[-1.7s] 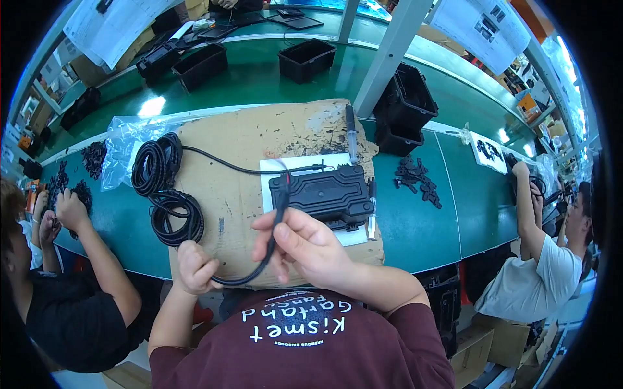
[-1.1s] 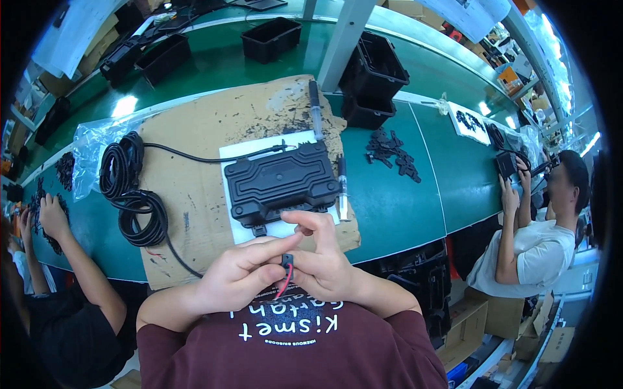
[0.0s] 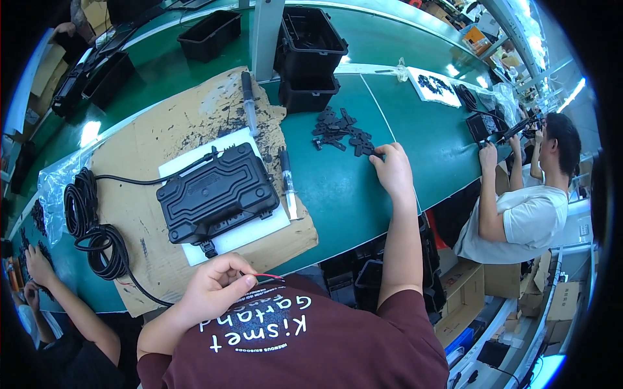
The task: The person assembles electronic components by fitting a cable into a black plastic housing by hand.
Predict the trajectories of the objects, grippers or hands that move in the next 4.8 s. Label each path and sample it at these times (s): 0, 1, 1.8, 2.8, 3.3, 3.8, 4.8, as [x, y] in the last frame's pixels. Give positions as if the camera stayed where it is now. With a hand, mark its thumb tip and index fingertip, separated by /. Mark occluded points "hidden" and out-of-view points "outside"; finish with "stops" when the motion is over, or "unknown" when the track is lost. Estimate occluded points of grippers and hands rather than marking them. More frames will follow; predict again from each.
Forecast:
small black plastic clip: [376, 154] [258, 251] [252, 252] [241, 242] [230, 253] [223, 263] [220, 283]
left hand: [251, 281]/[252, 274] [239, 266]/[243, 258] [242, 286]/[230, 288] [231, 267]/[220, 278] [232, 279]/[241, 258] [235, 282]/[213, 238] [234, 292]/[226, 272]
right hand: [373, 156]/[379, 151] [278, 253]/[265, 248] [277, 258]/[273, 246] [265, 258]/[265, 253] [257, 260]/[253, 254] [258, 276]/[245, 271] [262, 293]/[245, 285]

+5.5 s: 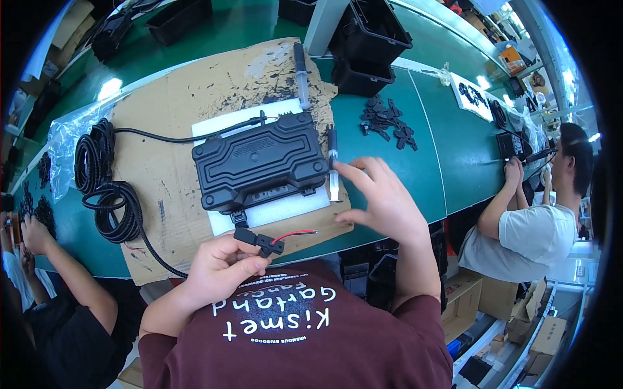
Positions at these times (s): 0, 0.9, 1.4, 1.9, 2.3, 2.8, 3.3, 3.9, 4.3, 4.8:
coiled black corrugated cable: [117, 211] [111, 214] [107, 215] [107, 214] [107, 215] [108, 216] [108, 218] [107, 218] [107, 223] [94, 240]
syringe of black glue: [333, 163] [338, 282] [305, 290] [303, 286] [306, 288] [312, 291] [321, 296] [338, 162] [338, 162] hidden
small black plastic clip: [256, 240] [233, 228] [238, 236] [245, 241] [245, 245] [242, 237] [259, 249] [245, 211] [264, 214] [252, 222]
left hand: [259, 261]/[259, 254] [244, 239]/[241, 231] [244, 241]/[237, 232] [245, 240]/[239, 235] [243, 243]/[239, 232] [248, 255]/[243, 244] [239, 267]/[244, 256] [230, 230]/[251, 234] [248, 235]/[262, 238] [250, 363]/[249, 352]
right hand: [343, 216]/[342, 168] [399, 332]/[374, 310] [391, 349]/[341, 322] [394, 345]/[339, 314] [392, 347]/[338, 316] [407, 342]/[350, 318] [424, 327]/[363, 311] [349, 193]/[344, 152] [267, 283]/[253, 267] [243, 235]/[254, 212]

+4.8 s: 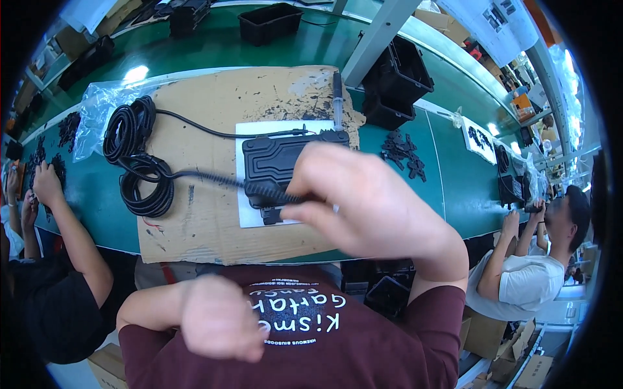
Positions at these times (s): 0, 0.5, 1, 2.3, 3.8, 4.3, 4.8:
coiled black corrugated cable: [147, 186] [150, 180] [167, 178] stops
small black plastic clip: [291, 212] [279, 217] hidden hidden [308, 199] hidden hidden
left hand: [260, 347]/[264, 334] [283, 235]/[283, 223] [257, 216]/[255, 206] [262, 223]/[263, 214] unknown
right hand: [296, 211]/[312, 193] [301, 199]/[313, 188] [332, 183]/[346, 170] [335, 185]/[345, 177] [335, 204]/[346, 194] [331, 188]/[344, 177] [331, 184]/[344, 173]

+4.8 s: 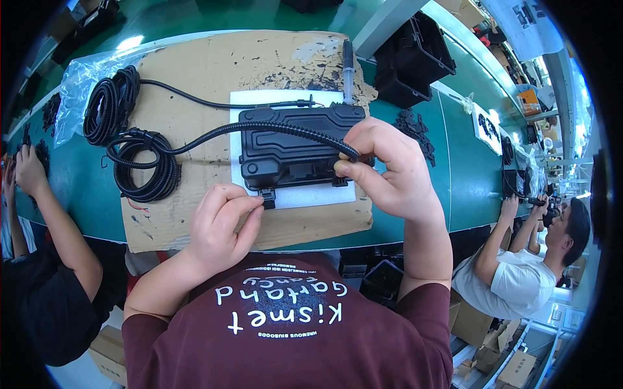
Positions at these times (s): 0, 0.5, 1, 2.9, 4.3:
left hand: [256, 208]/[257, 200] [254, 207]/[254, 194] [251, 197]/[247, 153] [281, 193]/[287, 181] [284, 197]/[291, 183]
right hand: [341, 168]/[358, 157] [341, 178]/[352, 165] [334, 173]/[342, 158] [326, 178]/[336, 160] [326, 177]/[327, 164]

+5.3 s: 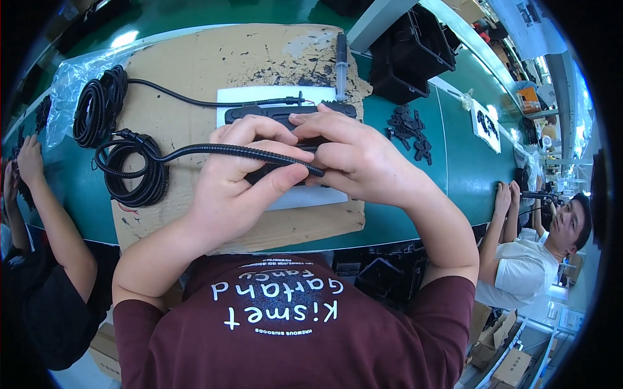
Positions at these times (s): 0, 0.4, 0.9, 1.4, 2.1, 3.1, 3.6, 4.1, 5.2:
coiled black corrugated cable: [134, 170] [131, 169] [127, 167] [89, 157] [271, 156] [436, 197] [447, 190] [447, 190] hidden
black plastic housing: [287, 141] [286, 147] [283, 146] [297, 180] [390, 216] [470, 171] [475, 165] [489, 172] [489, 172]
black plastic housing: [417, 46] [417, 46] [417, 46] [417, 46] [417, 46] [417, 46] [417, 46] [417, 46] [332, 151]
left hand: [292, 175]/[298, 155] [212, 209]/[212, 192] [159, 192]/[150, 165] [104, 191]/[85, 160] [257, 211]/[267, 157] [413, 223]/[427, 216] [410, 244]/[430, 232] [249, 55]/[251, 32] [322, 228]/[310, 125]
right hand: [315, 175]/[315, 161] [316, 182]/[323, 165] [309, 180]/[306, 167] [365, 151]/[348, 158] [448, 206]/[435, 207] [476, 172]/[482, 168] [482, 178]/[493, 169] [500, 192]/[508, 175] [317, 229]/[313, 215]

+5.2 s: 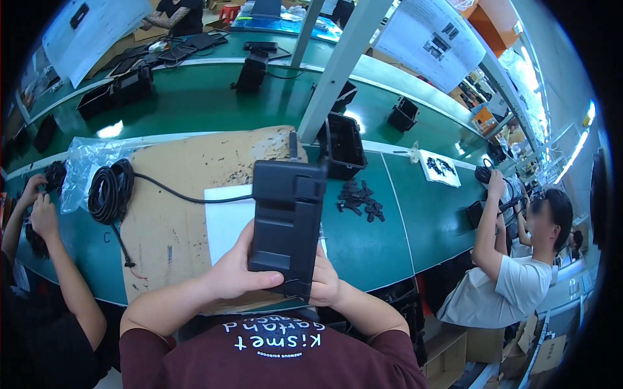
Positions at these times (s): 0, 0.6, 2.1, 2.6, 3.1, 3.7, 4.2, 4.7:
coiled black corrugated cable: [110, 193] [110, 193] [53, 181] [85, 227] [142, 260] [150, 262] [159, 262] [157, 260]
black plastic housing: [286, 228] [249, 222] stops
left hand: [280, 278]/[268, 212] [227, 252]/[230, 200] [67, 249]/[59, 181] [112, 261]/[94, 246] [181, 293]/[161, 265] [265, 243]/[282, 244] [263, 306]/[266, 321] [268, 295]/[266, 316]
right hand: [287, 287]/[280, 275] [312, 245]/[313, 237] [185, 207]/[181, 177] [214, 122]/[215, 121] [259, 270]/[251, 254] [252, 332]/[243, 327] [370, 218]/[372, 217] [356, 214]/[360, 213]

